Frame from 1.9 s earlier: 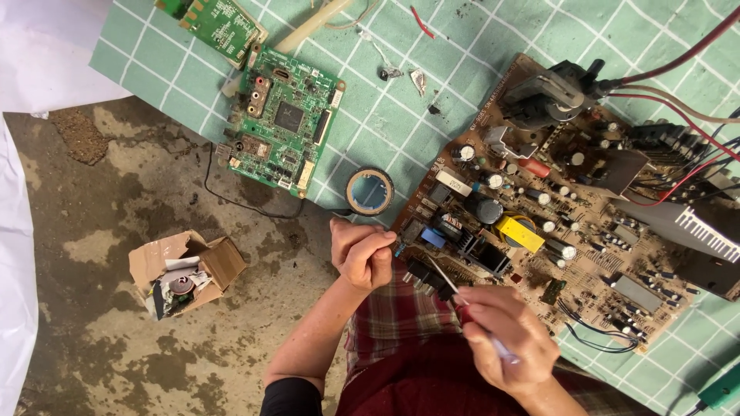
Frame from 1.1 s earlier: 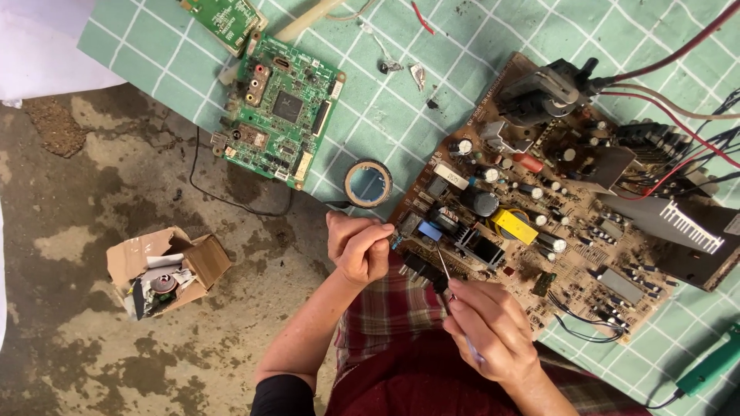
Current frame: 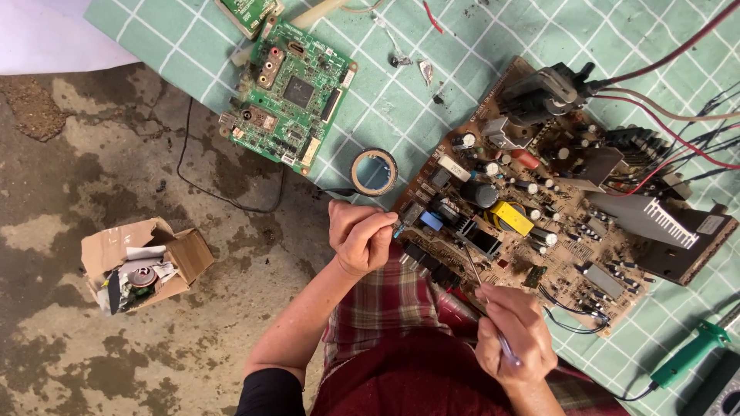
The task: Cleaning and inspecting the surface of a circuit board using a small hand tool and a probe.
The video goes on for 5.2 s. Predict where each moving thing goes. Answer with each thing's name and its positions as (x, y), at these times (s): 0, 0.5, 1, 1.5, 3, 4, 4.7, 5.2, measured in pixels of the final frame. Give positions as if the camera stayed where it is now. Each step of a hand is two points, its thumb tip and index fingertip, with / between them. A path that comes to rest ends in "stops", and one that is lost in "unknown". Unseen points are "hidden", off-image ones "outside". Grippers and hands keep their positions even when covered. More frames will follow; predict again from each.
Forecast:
small screwdriver with lilac handle and red collar: (490, 305) (497, 301) (500, 307) (496, 310) (491, 328) (477, 330) (490, 317) (471, 327)
right hand: (484, 326)/(490, 312) (492, 310)/(497, 303) (497, 320)/(498, 313) (488, 329)/(494, 317) (482, 338)/(490, 325) (470, 344)/(479, 328) (477, 328)/(484, 315) (466, 334)/(474, 319)

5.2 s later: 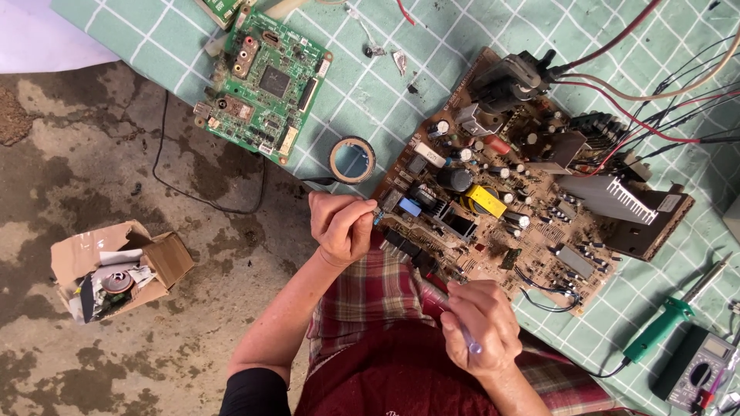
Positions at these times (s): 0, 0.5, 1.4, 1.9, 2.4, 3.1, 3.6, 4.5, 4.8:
small screwdriver with lilac handle and red collar: (451, 310) (470, 304) (485, 298) (469, 312) (485, 296) (494, 278) (487, 285) (501, 261) (495, 276)
right hand: (446, 316)/(454, 301) (465, 315)/(468, 303) (482, 310)/(483, 297) (467, 323)/(470, 310) (479, 309)/(482, 297) (488, 289)/(493, 279) (485, 296)/(486, 285) (496, 273)/(501, 266) (490, 287)/(493, 279)

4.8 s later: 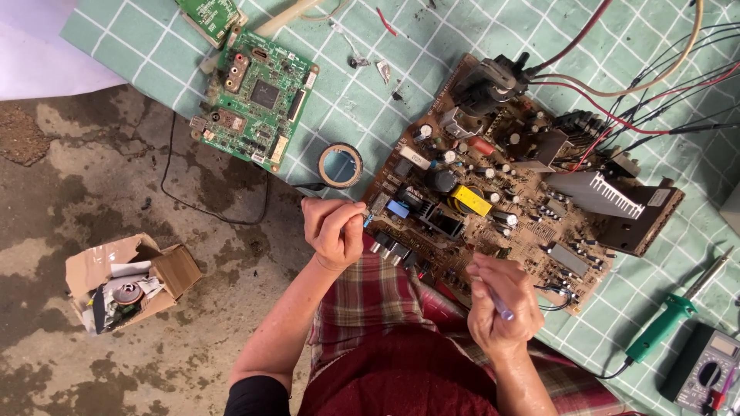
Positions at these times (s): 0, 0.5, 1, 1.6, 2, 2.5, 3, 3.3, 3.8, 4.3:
small screwdriver with lilac handle and red collar: (484, 275) (488, 286) (472, 306) (476, 293) (491, 297) (491, 301) (486, 315) (484, 317) stops
right hand: (479, 286)/(483, 277) (485, 295)/(487, 285) (471, 314)/(474, 305) (483, 307)/(483, 297) (497, 307)/(498, 297) (489, 313)/(489, 300) (480, 329)/(479, 319) (474, 326)/(475, 320) (476, 338)/(464, 317) (471, 323)/(472, 314)

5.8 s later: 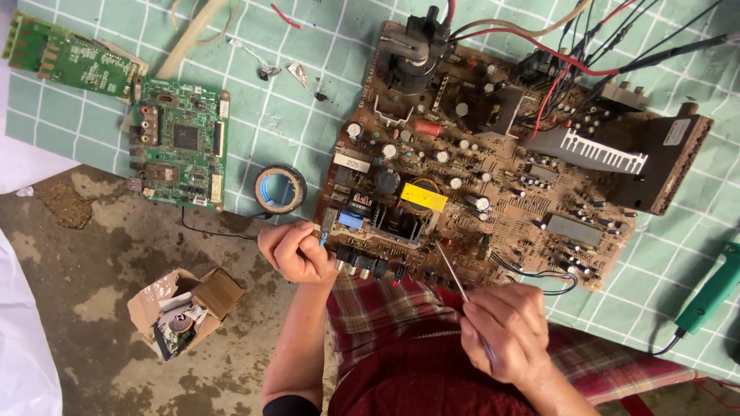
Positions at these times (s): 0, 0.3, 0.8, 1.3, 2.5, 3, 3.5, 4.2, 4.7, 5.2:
small screwdriver with lilac handle and red collar: (468, 304) (471, 315) (490, 304) (452, 361) (425, 299) (432, 299) (430, 298) (421, 305) (419, 308) (432, 304)
large screwdriver with clear and purple handle: outside outside outside outside outside outside outside outside (525, 358) (521, 379)
left hand: (304, 241)/(308, 225) (304, 240)/(308, 224) (317, 248)/(320, 245) (456, 383)/(464, 329) (422, 307)/(418, 293) (427, 309)/(427, 293) (431, 304)/(430, 295) (423, 310)/(422, 300) (430, 311)/(424, 302) (437, 310)/(429, 304)
right hand: (466, 323)/(471, 312) (468, 329)/(472, 316) (484, 311)/(488, 309) (430, 375)/(454, 333) outside outside outside outside (506, 389)/(548, 381) (500, 405)/(538, 393)

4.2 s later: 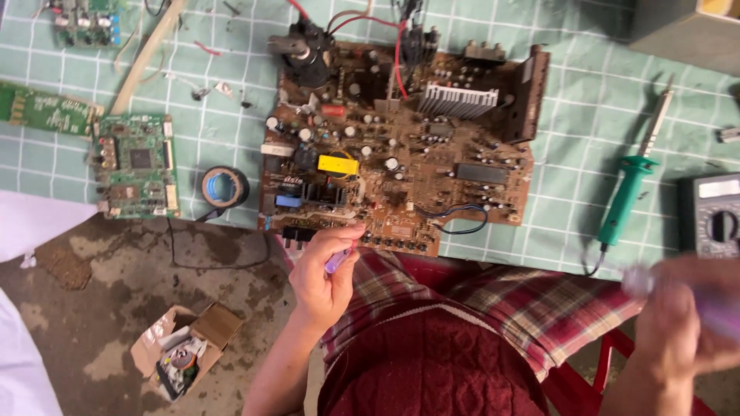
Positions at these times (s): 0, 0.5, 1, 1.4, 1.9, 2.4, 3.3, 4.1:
small screwdriver with lilac handle and red collar: (349, 248) (351, 254) (366, 251) (367, 249) (369, 255) (371, 258) (365, 251) (350, 265)
large screwdriver with clear and purple handle: (653, 284) (458, 284) (449, 298) (444, 292) (435, 304) (428, 315) (433, 292) (469, 303)
left hand: (353, 253)/(348, 243) (361, 254)/(354, 248) (373, 257)/(361, 250) (373, 257)/(363, 248) (373, 264)/(363, 258) (375, 266)/(365, 261) (363, 260)/(357, 257) (349, 273)/(344, 267)
right hand: (665, 279)/(642, 270) (452, 319)/(478, 299) (442, 329)/(464, 304) (431, 328)/(452, 308) (419, 328)/(438, 319) (414, 341)/(434, 329) (418, 324)/(439, 310) (466, 331)/(488, 313)

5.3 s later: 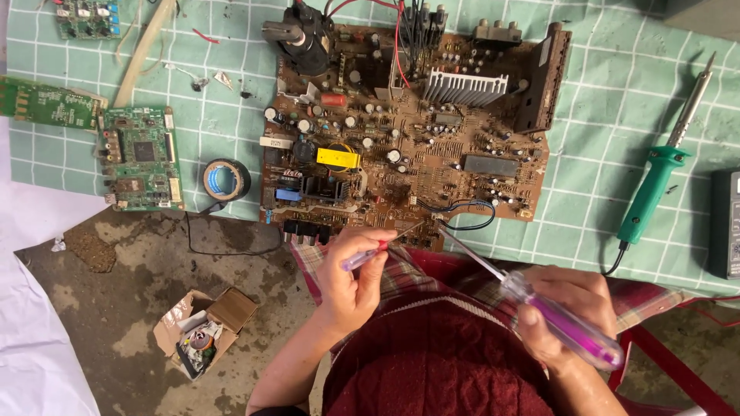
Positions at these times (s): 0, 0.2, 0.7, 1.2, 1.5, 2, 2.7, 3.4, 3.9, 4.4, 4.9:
small screwdriver with lilac handle and red collar: (383, 245) (398, 247) (392, 259) (386, 261) (396, 249) (396, 233) (415, 230) (433, 227) (438, 232) (432, 236) (412, 235)
large screwdriver with clear and purple handle: (516, 288) (499, 298) (487, 291) (497, 294) (519, 292) (529, 270) (519, 282) (497, 270) (480, 283) (477, 295) (485, 293)
left hand: (381, 253)/(376, 242) (396, 255)/(390, 248) (391, 269)/(386, 262) (386, 270)/(381, 264) (394, 258)/(388, 251) (397, 238)/(392, 230) (415, 235)/(410, 229) (436, 235)/(431, 229) (441, 237)/(437, 234) (434, 247)/(428, 240) (415, 238)/(409, 237)
right hand: (526, 306)/(541, 288) (503, 320)/(524, 300) (482, 315)/(505, 301) (498, 317)/(517, 299) (526, 311)/(543, 296) (539, 290)/(559, 274) (521, 305)/(543, 286) (479, 291)/(507, 284) (460, 305)/(485, 300) (455, 316)/(480, 312) (468, 313)/(493, 306)

